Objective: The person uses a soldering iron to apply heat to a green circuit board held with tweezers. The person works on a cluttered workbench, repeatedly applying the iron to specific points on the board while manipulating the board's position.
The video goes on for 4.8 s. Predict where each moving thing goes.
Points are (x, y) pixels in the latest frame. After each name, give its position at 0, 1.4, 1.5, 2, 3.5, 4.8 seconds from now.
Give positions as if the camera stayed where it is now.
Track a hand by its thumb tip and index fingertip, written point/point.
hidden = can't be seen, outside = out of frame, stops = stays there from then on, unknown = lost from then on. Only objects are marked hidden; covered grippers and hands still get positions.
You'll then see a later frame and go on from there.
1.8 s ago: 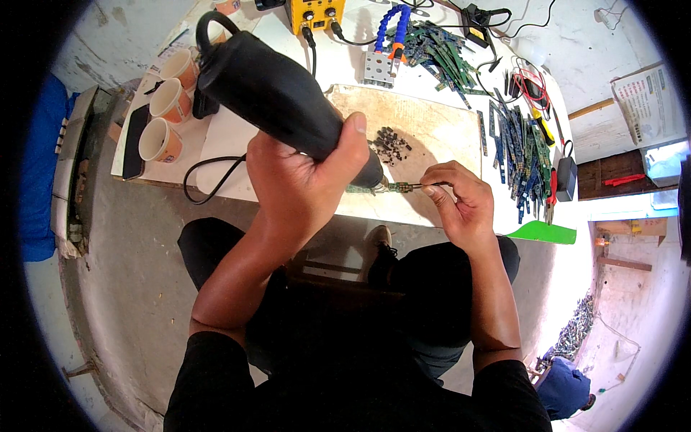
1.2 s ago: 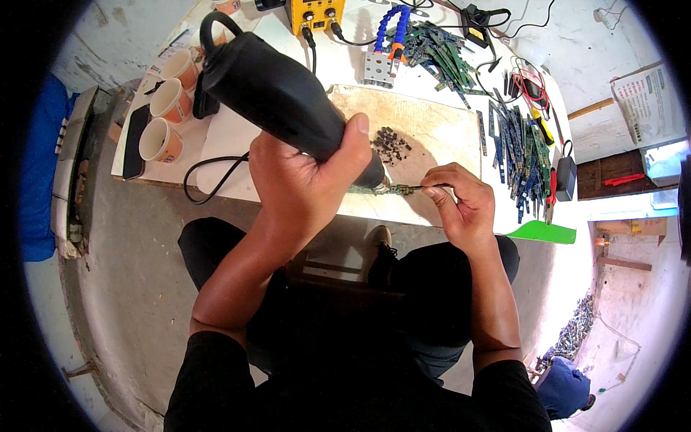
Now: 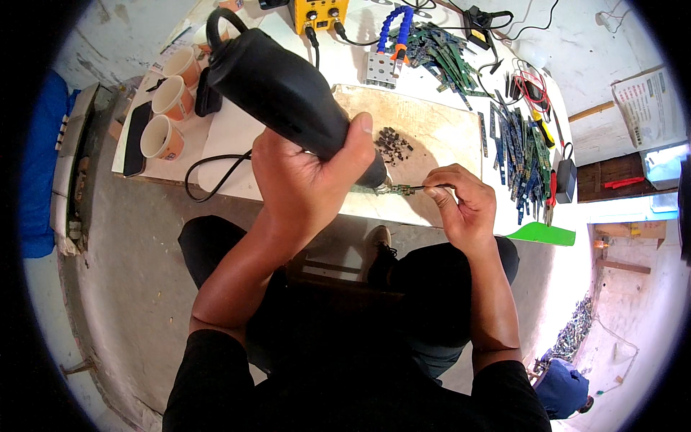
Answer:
black curved tweezers: (432, 187) (430, 183) (431, 183) (433, 180) (432, 179) (440, 158)
right hand: (429, 189)/(428, 185) (427, 185)/(427, 180) (427, 185)/(428, 180) (431, 183)/(430, 177) (429, 181)/(429, 174) (441, 161)/(442, 155)

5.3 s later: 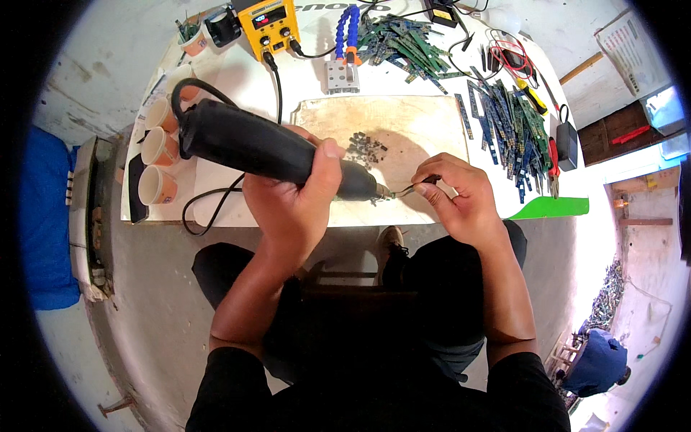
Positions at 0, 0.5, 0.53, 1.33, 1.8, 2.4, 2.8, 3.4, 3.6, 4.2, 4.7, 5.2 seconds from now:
left hand: (328, 146)/(319, 146) (324, 142)/(319, 141) (324, 141)/(318, 140) (323, 144)/(315, 144) (330, 142)/(319, 143) (324, 141)/(318, 145) (323, 141)/(320, 144) (323, 141)/(318, 142) (323, 140)/(319, 143) (312, 138)/(308, 140) stops

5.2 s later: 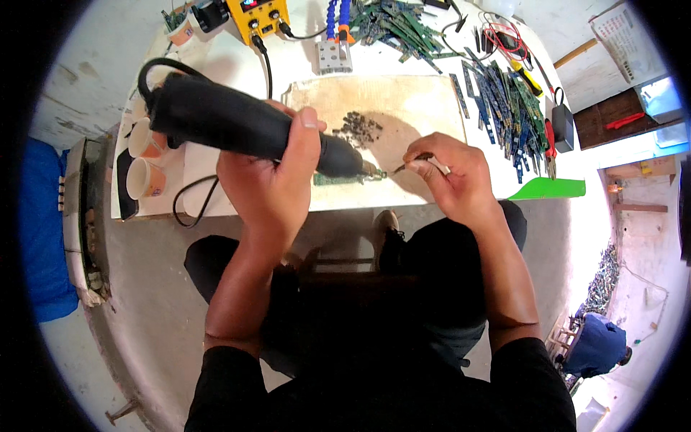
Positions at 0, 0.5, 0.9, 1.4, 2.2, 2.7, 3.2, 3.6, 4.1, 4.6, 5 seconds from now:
left hand: (310, 116)/(308, 123) (309, 113)/(299, 118) (289, 111)/(287, 111) (300, 111)/(298, 117) (314, 115)/(307, 119) (310, 119)/(308, 124) (317, 120)/(307, 122) (314, 119)/(306, 119) (298, 121)/(296, 122) (304, 119)/(299, 122) (306, 119)/(301, 121)

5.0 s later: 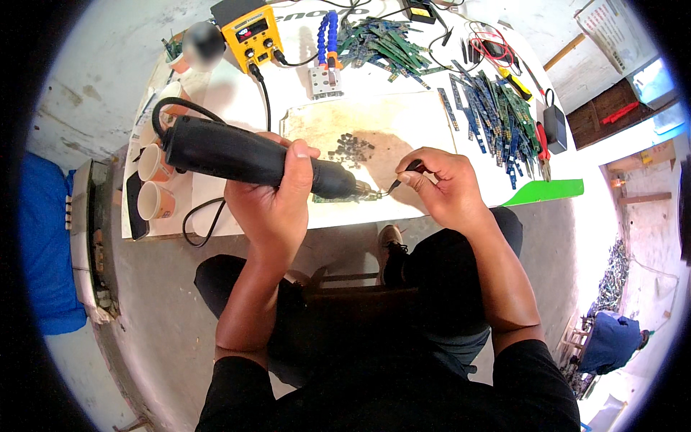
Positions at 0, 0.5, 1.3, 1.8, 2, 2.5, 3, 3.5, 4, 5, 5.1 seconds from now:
black hot air gun: (255, 159) (255, 159) (187, 165) (164, 165) (164, 159) (157, 156) (154, 153) (161, 157) (193, 160) (207, 159) (209, 158)
black curved tweezers: (405, 175) (406, 173) (390, 181) (387, 190) (385, 190) (378, 189) (382, 187) (441, 54) (507, 120) (511, 125) (509, 128)
green circuit board strip: (348, 199) (348, 199) (344, 198) (338, 203) (333, 204) (326, 207) (332, 211) (403, 72) hidden hidden hidden
left hand: (300, 145)/(296, 147) (300, 146)/(296, 147) (199, 132)/(203, 132) (180, 135)/(187, 133) (193, 127)/(201, 133) (181, 133)/(190, 130) (189, 131)/(193, 140) (187, 131)/(192, 136) (228, 137)/(226, 142) (236, 136)/(232, 138) (236, 138)/(232, 139)
right hand: (402, 176)/(402, 171) (404, 174)/(403, 169) (388, 186)/(386, 180) (389, 193)/(388, 186) (383, 193)/(382, 185) (376, 194)/(371, 188) (382, 189)/(376, 185) (429, 58)/(430, 54) (506, 118)/(505, 114) (504, 129)/(515, 131) (503, 131)/(516, 132)

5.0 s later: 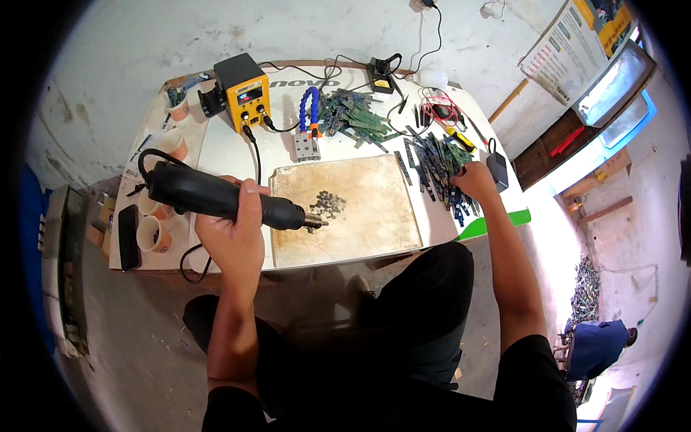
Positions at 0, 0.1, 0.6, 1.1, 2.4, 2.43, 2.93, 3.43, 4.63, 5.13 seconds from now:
black hot air gun: (225, 199) (226, 198) (215, 197) (213, 199) (232, 207) (233, 206) (241, 196) (238, 195) (243, 191) (239, 189)
black curved tweezers: (459, 175) (458, 177) (458, 170) (377, 216) (361, 199) (360, 199) (352, 212) (346, 224) (342, 229) (341, 230)
green circuit board strip: hidden hidden (462, 169) (343, 233) (342, 245) stops
left hand: (249, 184)/(246, 185) (249, 185)/(246, 186) (238, 181)/(237, 182) (236, 179)/(230, 178) (270, 192)/(262, 191) (274, 192)/(265, 191) (282, 188)/(268, 182) (274, 182)/(261, 172) (286, 182)/(279, 183) (282, 178)/(276, 180)
right hand: (454, 179)/(463, 179) (453, 181)/(464, 180) (446, 181)/(454, 183) (372, 230)/(375, 223) (364, 194)/(353, 197) (365, 195)/(353, 197) (357, 213)/(350, 208) (348, 227)/(345, 218) (343, 232)/(340, 225) (342, 233)/(340, 227)

